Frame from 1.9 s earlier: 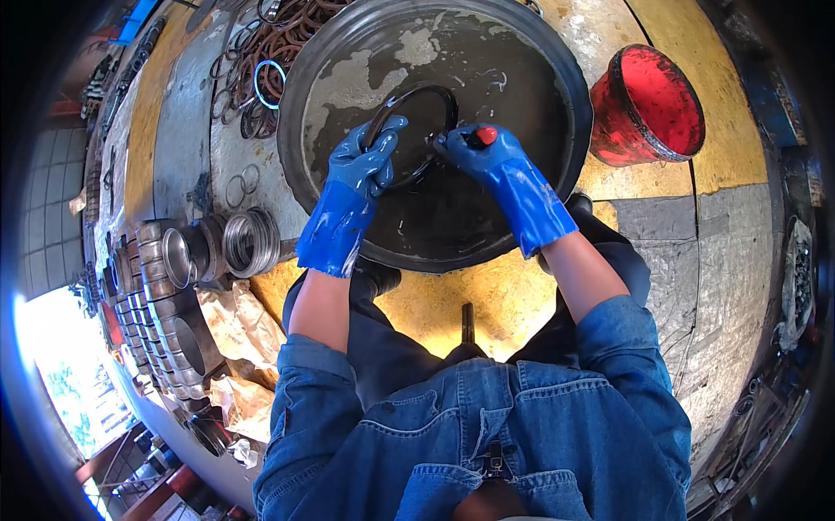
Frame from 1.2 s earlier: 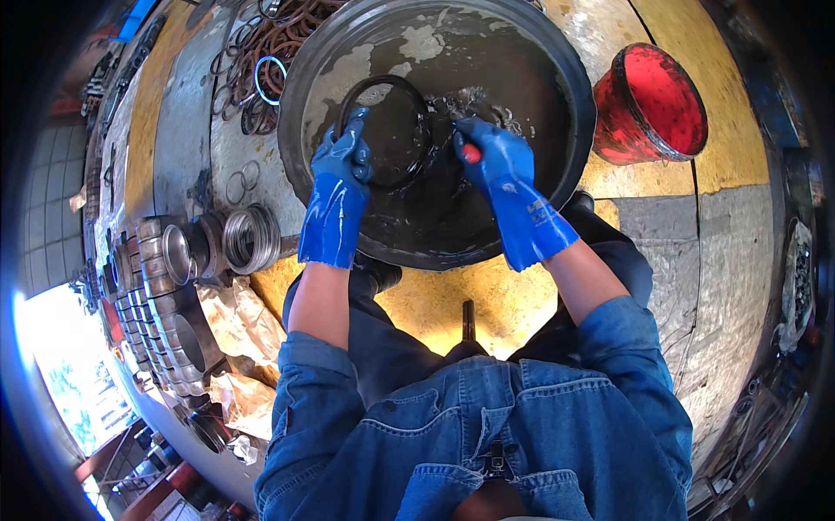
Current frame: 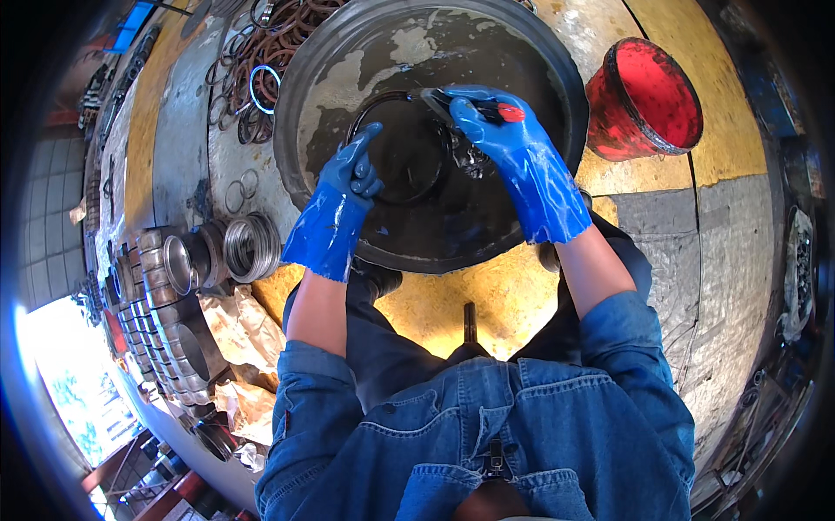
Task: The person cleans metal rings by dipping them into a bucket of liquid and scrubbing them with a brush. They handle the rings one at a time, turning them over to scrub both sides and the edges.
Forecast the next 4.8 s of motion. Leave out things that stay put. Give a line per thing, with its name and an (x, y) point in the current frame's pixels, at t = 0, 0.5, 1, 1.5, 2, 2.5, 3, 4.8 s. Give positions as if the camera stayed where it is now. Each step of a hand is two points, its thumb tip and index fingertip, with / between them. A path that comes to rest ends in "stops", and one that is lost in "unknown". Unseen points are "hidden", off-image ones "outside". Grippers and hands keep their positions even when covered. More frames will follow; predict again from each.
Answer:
paintbrush with red-tipped black handle: (472, 109) (455, 169) (437, 178) (486, 128) (473, 163) (489, 124) (564, 83) (601, 93)
dark metal ring: (398, 147) (387, 127) (393, 129) (417, 132) (390, 129) (462, 167) (403, 23) hidden
left hand: (362, 139)/(377, 129) (355, 137)/(373, 120) (349, 121)/(377, 116) (414, 147)/(425, 149) (417, 179)/(414, 174) (468, 229)/(467, 224) (372, 93)/(376, 80) (485, 81)/(479, 80)
right hand: (457, 106)/(450, 96) (456, 157)/(449, 171) (429, 179)/(420, 175) (482, 134)/(484, 125) (473, 164)/(461, 149) (490, 125)/(479, 109) (557, 75)/(553, 64) (604, 81)/(595, 82)

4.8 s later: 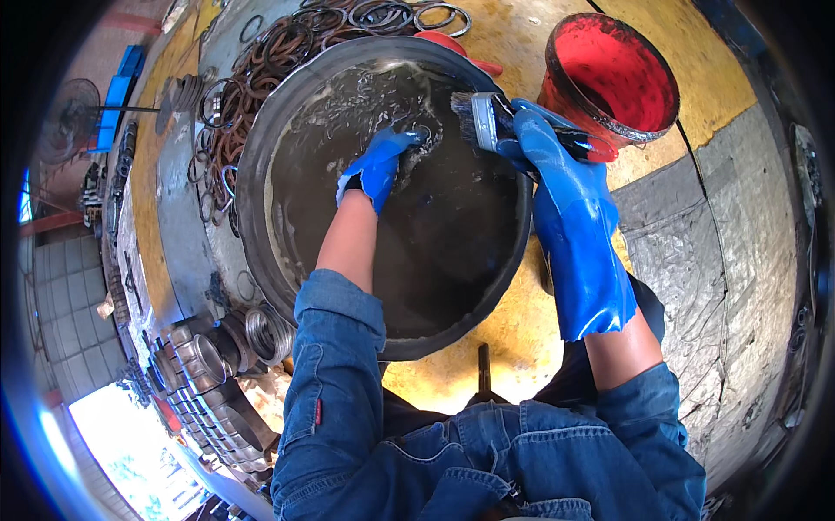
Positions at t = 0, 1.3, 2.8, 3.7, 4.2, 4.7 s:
paintbrush with red-tipped black handle: (528, 129) (515, 142) (429, 190) (408, 190) (386, 208) (451, 178)
rusty brown metal ring: hidden hidden (384, 237) (373, 256) (386, 250) (401, 245)
left hand: (422, 135)/(421, 131) (414, 170)/(412, 150) (385, 260)/(378, 253) (342, 259)/(343, 244) (373, 250)/(367, 234) (386, 253)/(378, 240)
right hand: (522, 118)/(523, 112) (507, 143)/(500, 134) (422, 191)/(427, 193) (389, 194)/(387, 196) (362, 208)/(368, 211) (436, 175)/(447, 177)

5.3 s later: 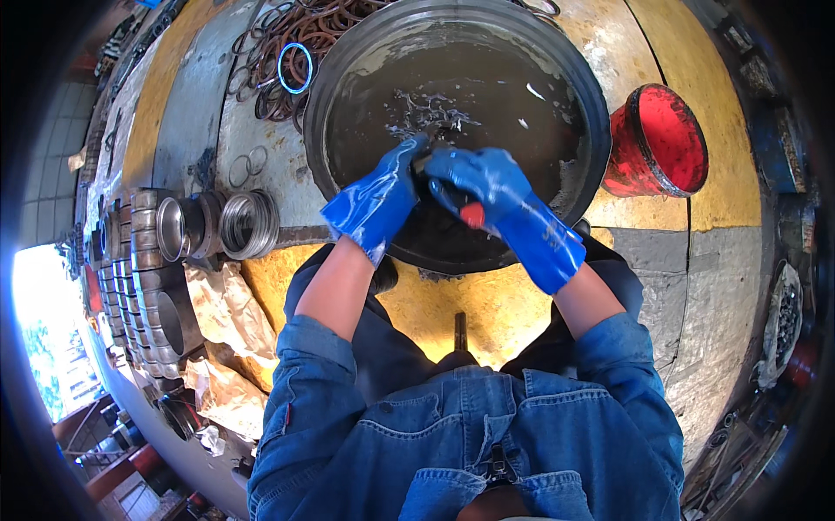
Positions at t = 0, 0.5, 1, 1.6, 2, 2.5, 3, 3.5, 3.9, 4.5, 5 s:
paintbrush with red-tipped black handle: (447, 191) (484, 224) (489, 172) (531, 154) (502, 137) (524, 163) (511, 124) (481, 161) (484, 150) (487, 159) (488, 149)
rusty brown metal ring: (428, 167) (450, 171) (414, 125) (442, 170) (434, 168) (433, 151) (451, 152) (421, 131) (433, 142) (449, 146) (446, 145)
left hand: (421, 135)/(438, 138) (423, 148)/(435, 148) (353, 115)/(351, 121) (419, 143)/(426, 151) (432, 171)/(429, 151) (394, 135)/(404, 134) (425, 142)/(435, 146) (395, 129)/(405, 125) (409, 129)/(425, 133) (441, 144)/(450, 151) (435, 142)/(444, 150)
right hand: (444, 185)/(429, 169) (487, 236)/(482, 228) (496, 167)/(480, 161) (531, 144)/(519, 148) (512, 117)/(500, 117) (520, 154)/(517, 159) (516, 119)/(501, 121) (481, 153)/(470, 147) (483, 154)/(480, 136) (477, 164)/(478, 163) (484, 151)/(477, 132)

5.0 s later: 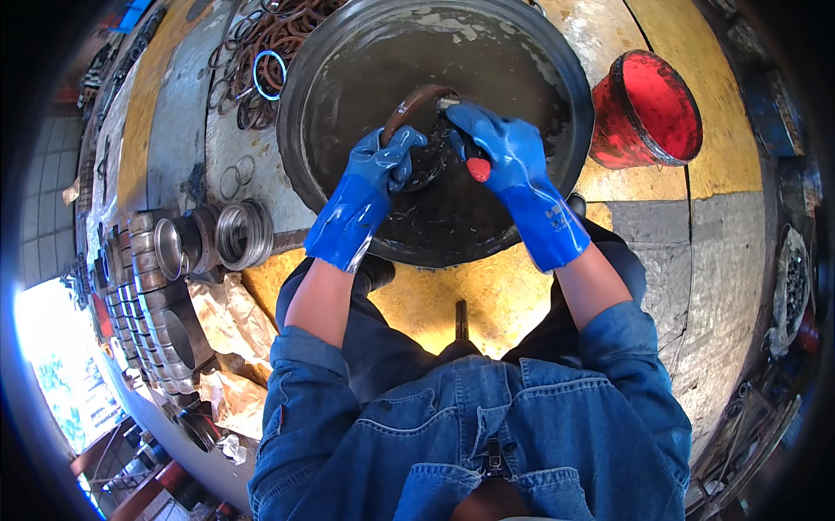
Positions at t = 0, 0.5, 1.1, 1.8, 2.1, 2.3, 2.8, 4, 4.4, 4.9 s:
paintbrush with red-tipped black handle: (463, 135) (458, 164) (467, 148) (493, 125) (457, 141) (458, 139) (439, 166) (452, 149) (452, 139) (469, 125)
rusty brown metal ring: (420, 137) (423, 131) (408, 101) (419, 145) (402, 137) (411, 134) (413, 127) stops
left hand: (407, 135)/(419, 141) (408, 136)/(419, 139) (338, 115)/(361, 108) (406, 132)/(404, 126) (378, 119)/(384, 120) (392, 120)/(398, 124) (392, 123)/(401, 122) (409, 125)/(409, 122) (415, 131)/(419, 125) (409, 122)/(414, 122)
right hand: (460, 138)/(450, 120) (448, 157)/(443, 164) (464, 123)/(451, 135) (491, 131)/(495, 128) (455, 144)/(443, 132) (461, 143)/(451, 127) (433, 156)/(423, 160) (434, 152)/(436, 144) (454, 146)/(453, 126) (453, 120)/(450, 121)

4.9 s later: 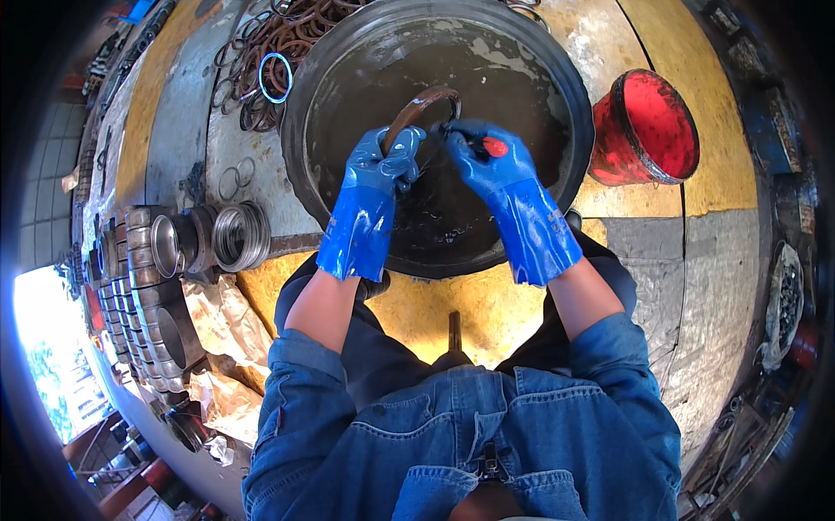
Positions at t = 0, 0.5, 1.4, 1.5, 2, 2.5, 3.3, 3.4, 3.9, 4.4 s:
paintbrush with red-tipped black handle: (470, 139) (442, 169) (513, 136) (506, 150) (422, 187) (448, 151) (468, 126) (455, 123) (466, 169) (458, 147)
rusty brown metal ring: (420, 135) (421, 135) (448, 171) (445, 191) (412, 179) (419, 173) (401, 155) (406, 156) (401, 140) (414, 150)
left hand: (412, 135)/(416, 135) (397, 136)/(405, 135) (442, 182)/(444, 174) (431, 201)/(449, 192) (422, 154)/(419, 153) (389, 155)/(393, 145) (370, 138)/(376, 128) (377, 139)/(384, 129) (375, 136)/(387, 118) (400, 149)/(403, 132)
right hand: (454, 134)/(452, 135) (437, 160)/(431, 160) (511, 127)/(515, 122) (497, 141)/(499, 139) (421, 196)/(423, 194) (432, 154)/(423, 140) (451, 128)/(447, 122) (443, 125)/(438, 108) (452, 165)/(451, 175) (453, 146)/(446, 130)

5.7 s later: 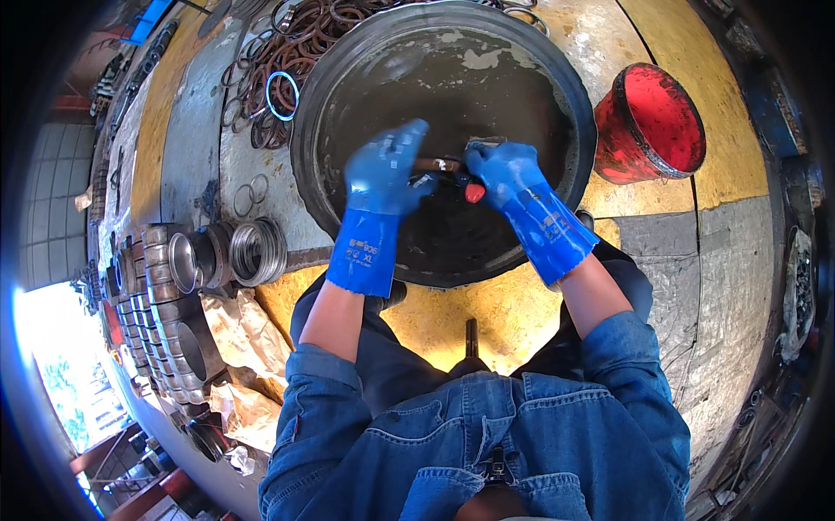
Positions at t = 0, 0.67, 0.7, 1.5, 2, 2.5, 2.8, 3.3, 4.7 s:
paintbrush with red-tipped black handle: (475, 172) (430, 181) (431, 176) (476, 138) (456, 163) (454, 185) (469, 146) (452, 184) (434, 172)
rusty brown metal ring: (437, 169) (428, 179) (429, 178) (409, 160) (416, 160) (428, 156) (425, 154) (421, 149) (418, 172)
left hand: (429, 171)/(421, 127) (400, 164)/(403, 150) (402, 164)/(404, 151) (385, 152)/(390, 137) (400, 154)/(401, 140) (415, 161)/(418, 144) (411, 159)/(413, 143) (401, 153)/(403, 137) (392, 156)/(394, 148)
right hand: (470, 172)/(471, 163) (427, 172)/(417, 156) (424, 172)/(414, 155) (461, 143)/(462, 138) (451, 166)/(445, 149) (444, 182)/(439, 188) (463, 150)/(457, 136) (441, 179)/(438, 184) (427, 174)/(415, 158)

